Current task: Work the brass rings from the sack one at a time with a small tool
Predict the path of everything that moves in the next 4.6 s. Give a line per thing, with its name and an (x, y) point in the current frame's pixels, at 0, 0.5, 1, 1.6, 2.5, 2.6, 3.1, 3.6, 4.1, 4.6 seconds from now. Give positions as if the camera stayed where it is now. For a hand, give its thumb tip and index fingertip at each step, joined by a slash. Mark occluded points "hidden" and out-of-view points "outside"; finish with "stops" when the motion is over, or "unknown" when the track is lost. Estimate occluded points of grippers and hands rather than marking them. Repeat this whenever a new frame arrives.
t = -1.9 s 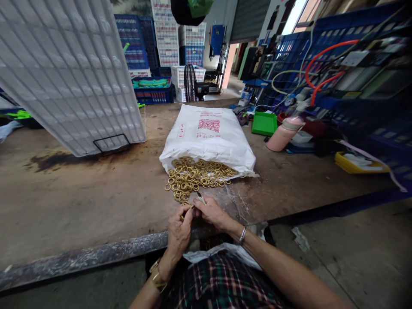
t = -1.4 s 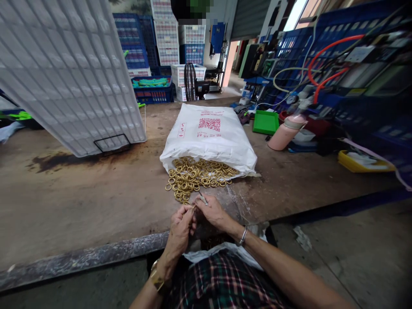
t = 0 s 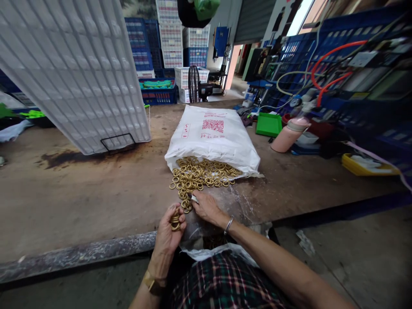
small white-handled knife: (194, 198) (190, 198) (199, 204) (213, 205) (213, 209) (209, 211) (206, 214) (195, 204) (182, 205) hidden
handful of brass rings: (175, 221) (178, 222) (192, 218) (202, 221) (202, 228) (202, 226) (202, 226) (199, 235) (182, 239) (190, 229)
brass ring: hidden (184, 205) (193, 205) (204, 209) (205, 210) (205, 210) (204, 212) (202, 220) hidden hidden
left hand: (177, 207)/(178, 206) (182, 206)/(180, 211) (192, 204)/(192, 207) (206, 209)/(205, 214) (205, 209)/(203, 216) (205, 208)/(202, 216) (203, 209)/(202, 219) (202, 217)/(202, 229) (187, 225)/(186, 222) (194, 211)/(191, 215)
right hand: (194, 201)/(192, 198) (192, 202)/(190, 199) (201, 208)/(195, 206) (206, 207)/(207, 211) (210, 210)/(207, 213) (211, 215)/(207, 217) (211, 220)/(204, 217) (201, 208)/(195, 205) (184, 210)/(183, 203) unknown

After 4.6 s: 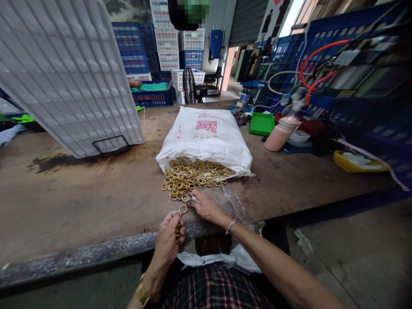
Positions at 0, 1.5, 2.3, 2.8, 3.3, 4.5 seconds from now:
small white-handled knife: hidden (202, 196) (197, 207) (201, 198) stops
handful of brass rings: (178, 231) (191, 220) (190, 222) (190, 225) (187, 224) (188, 222)
left hand: (182, 212)/(180, 216) (194, 203)/(195, 209) (192, 205)/(193, 212) (194, 209)/(194, 215) (190, 207)/(191, 212) (192, 205)/(192, 209)

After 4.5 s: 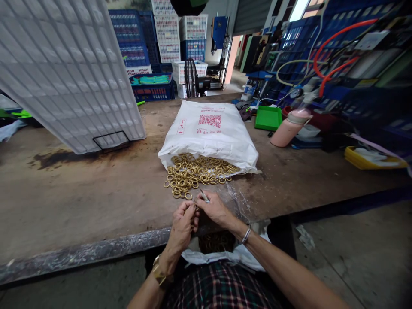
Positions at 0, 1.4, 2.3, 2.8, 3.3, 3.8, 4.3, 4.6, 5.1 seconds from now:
small white-handled knife: (205, 197) (198, 207) (187, 204) (202, 194) (208, 191) (208, 195) stops
handful of brass rings: (192, 221) (191, 222) (168, 215) (174, 217) (185, 221) (192, 224) (195, 224) (196, 224) (193, 227)
brass ring: hidden hidden hidden (195, 199) (197, 198) (198, 210) stops
left hand: (196, 203)/(196, 207) (193, 204)/(193, 210) (168, 200)/(170, 203) (177, 203)/(176, 203) (192, 207)/(189, 206) (196, 208)/(196, 205) (199, 208)/(198, 208) (201, 209)/(199, 208) (199, 209)/(197, 212)
right hand: (196, 199)/(198, 204) (203, 210)/(198, 209) (189, 207)/(188, 203) (200, 199)/(196, 198) (201, 199)/(197, 197) (200, 204)/(197, 202) (198, 201)/(200, 206) stops

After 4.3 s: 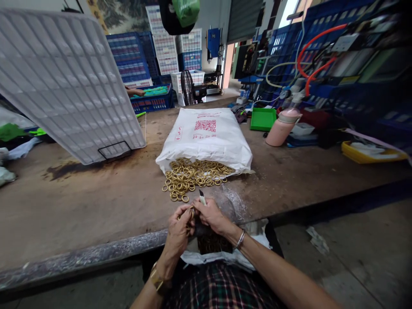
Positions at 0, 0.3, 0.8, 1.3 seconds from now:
small white-handled knife: (202, 197) (201, 199) (202, 199) (196, 212)
right hand: (192, 202)/(195, 207) (194, 203)/(195, 208) (196, 201)/(195, 208) (202, 214)/(197, 214)

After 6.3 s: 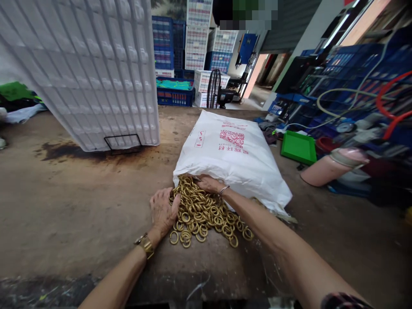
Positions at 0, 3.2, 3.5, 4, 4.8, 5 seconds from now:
small white-handled knife: hidden (295, 280) (244, 243) (242, 237) (253, 272) (252, 262)
brass ring: hidden hidden hidden hidden (238, 269) (233, 263)
left hand: (177, 196)/(173, 190) outside (239, 279)/(241, 269) (229, 250)/(237, 245) (241, 267)/(235, 269) (237, 270)/(234, 269)

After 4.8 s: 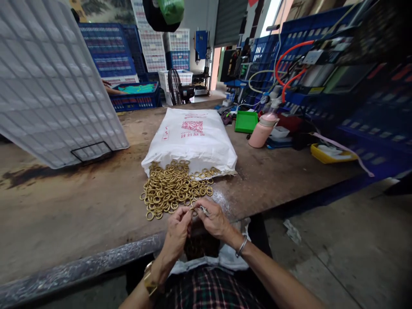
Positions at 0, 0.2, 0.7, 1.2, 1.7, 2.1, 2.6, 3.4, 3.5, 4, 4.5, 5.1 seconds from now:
small white-handled knife: (203, 210) (204, 205) (197, 211) (193, 222) (204, 205) (196, 202) (199, 203) (192, 211) (193, 211) (189, 221) (195, 209) (190, 204)
brass ring: (194, 212) (190, 210) (190, 218) (187, 220) (189, 224) hidden hidden hidden hidden hidden hidden (171, 240)
brass ring: hidden hidden hidden hidden hidden hidden (191, 212) (185, 220) (185, 220) (182, 221) (187, 226) (172, 233)
left hand: (193, 209)/(194, 214) (191, 211)/(192, 214) (189, 219)/(191, 227) (186, 217)/(187, 225) (189, 223)/(190, 230) (180, 223)/(181, 222) (183, 218)/(182, 213) (186, 222)/(187, 228) (185, 220)/(185, 230) (181, 218)/(182, 229) (185, 227)/(186, 238) (175, 221)/(174, 222)
right hand: (197, 209)/(193, 210) (195, 205)/(195, 212) (192, 212)/(194, 220) (195, 224)/(191, 226) (205, 208)/(201, 206) (196, 205)/(196, 202) (194, 212)/(195, 213) (186, 214)/(190, 221) (185, 213)/(190, 220) (193, 225)/(188, 226) (198, 213)/(195, 211) (193, 206)/(189, 203)

